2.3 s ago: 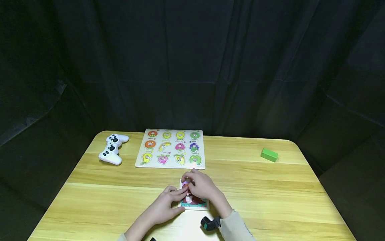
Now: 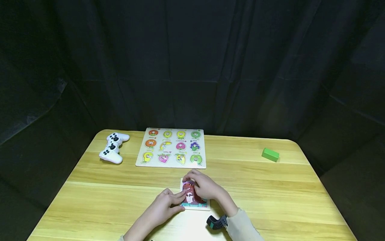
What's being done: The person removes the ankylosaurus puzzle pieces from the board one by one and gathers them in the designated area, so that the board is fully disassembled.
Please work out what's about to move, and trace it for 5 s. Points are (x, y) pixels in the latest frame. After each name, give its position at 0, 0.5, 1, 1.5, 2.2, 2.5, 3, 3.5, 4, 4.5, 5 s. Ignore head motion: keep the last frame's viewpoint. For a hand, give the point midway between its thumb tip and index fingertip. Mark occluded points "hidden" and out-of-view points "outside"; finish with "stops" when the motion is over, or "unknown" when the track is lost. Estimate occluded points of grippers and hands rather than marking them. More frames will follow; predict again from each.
red and purple corner puzzle piece: (187, 184) (187, 184) (187, 184) (187, 183) (187, 184) (187, 185) (187, 184) (187, 184) (199, 177) (222, 183) (221, 185)
right hand: (196, 179) (196, 180) (193, 181) (192, 181) (193, 181) (193, 181) (193, 181) (193, 180) (207, 174) (228, 180) (227, 182)

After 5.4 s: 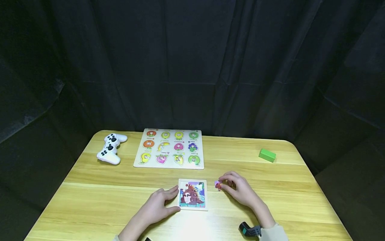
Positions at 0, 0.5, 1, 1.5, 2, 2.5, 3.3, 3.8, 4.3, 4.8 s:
right hand: (225, 180) (205, 178) (195, 184) stops

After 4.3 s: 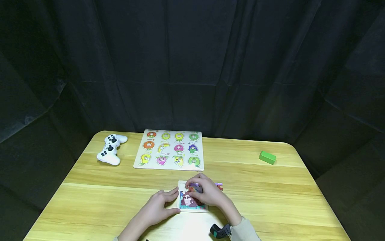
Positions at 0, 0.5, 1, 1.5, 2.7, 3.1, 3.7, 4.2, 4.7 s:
purple and red edge puzzle piece: (192, 188) (192, 188) (193, 187) (207, 182) (232, 187) stops
right hand: (194, 187) (195, 186) (197, 184) (212, 180) (236, 184) (236, 184) (230, 178) (204, 187) (202, 186)

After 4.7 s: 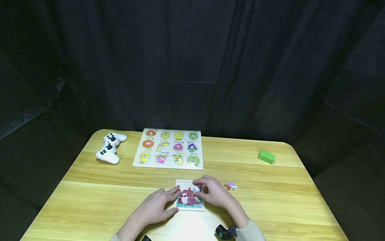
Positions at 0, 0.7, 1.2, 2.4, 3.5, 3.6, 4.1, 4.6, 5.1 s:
purple, white and green corner puzzle piece: (197, 188) (195, 187) (196, 186) (197, 187) (242, 178) (245, 180) (244, 187) (243, 186) hidden
right hand: (201, 185) (199, 187) (199, 184) (203, 181) (247, 175) (249, 176) (248, 183) (245, 180) (222, 183)

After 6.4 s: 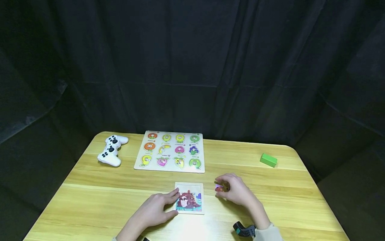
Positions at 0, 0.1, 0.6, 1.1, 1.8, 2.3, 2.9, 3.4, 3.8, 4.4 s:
right hand: (221, 182) (221, 184) (222, 183) (193, 185) (187, 192) stops

